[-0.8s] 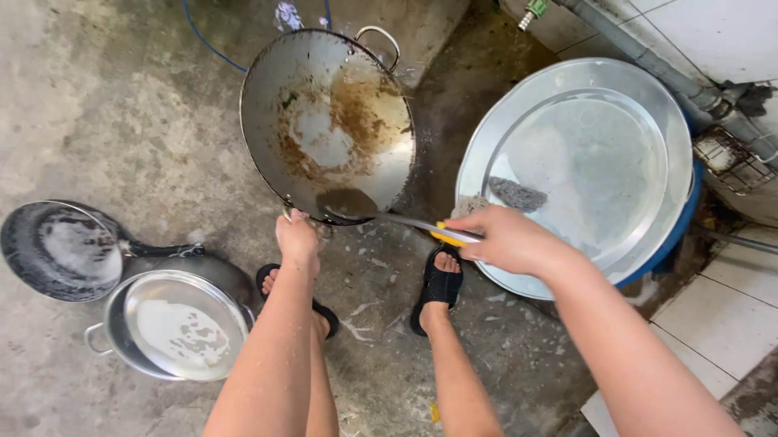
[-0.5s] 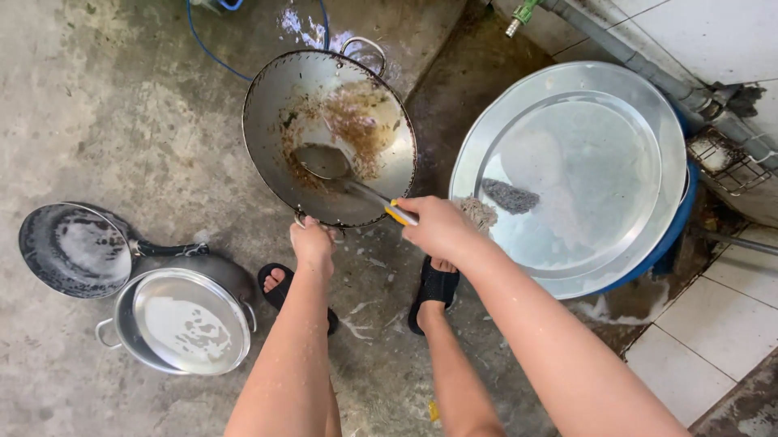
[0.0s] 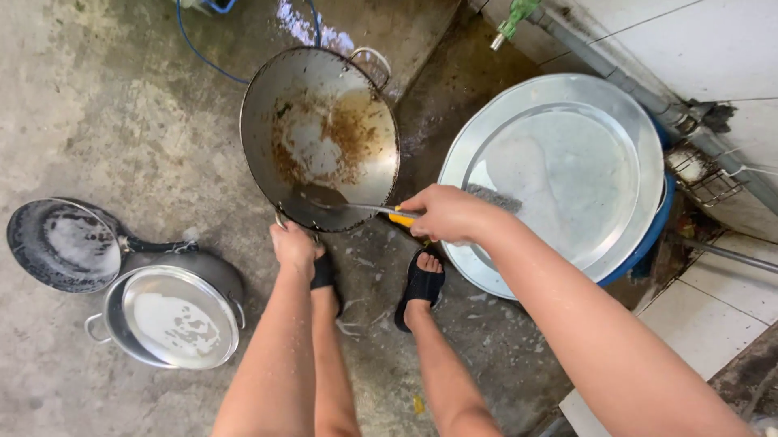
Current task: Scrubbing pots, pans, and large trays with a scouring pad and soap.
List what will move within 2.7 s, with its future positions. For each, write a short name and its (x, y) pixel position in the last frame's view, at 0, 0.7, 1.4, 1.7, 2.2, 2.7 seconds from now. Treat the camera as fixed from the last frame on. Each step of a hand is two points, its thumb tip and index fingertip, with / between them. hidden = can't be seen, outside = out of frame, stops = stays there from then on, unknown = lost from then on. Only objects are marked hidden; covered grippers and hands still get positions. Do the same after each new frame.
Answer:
dirty metal wok: (320, 138) (326, 156) (313, 161) (319, 152) (327, 164) (314, 174)
metal spatula with yellow handle: (365, 208) (319, 227) (315, 220) (336, 216) (330, 211) (328, 209)
left hand: (292, 225)/(293, 227) (270, 219)/(272, 222) (260, 222)/(264, 225) (257, 202)/(268, 213) (256, 213)/(268, 222) (250, 233)/(264, 240)
right hand: (421, 238)/(404, 215) (361, 276)/(356, 252) (350, 271)/(346, 238) (365, 275)/(365, 241) (368, 261)/(355, 235) (371, 247)/(360, 222)

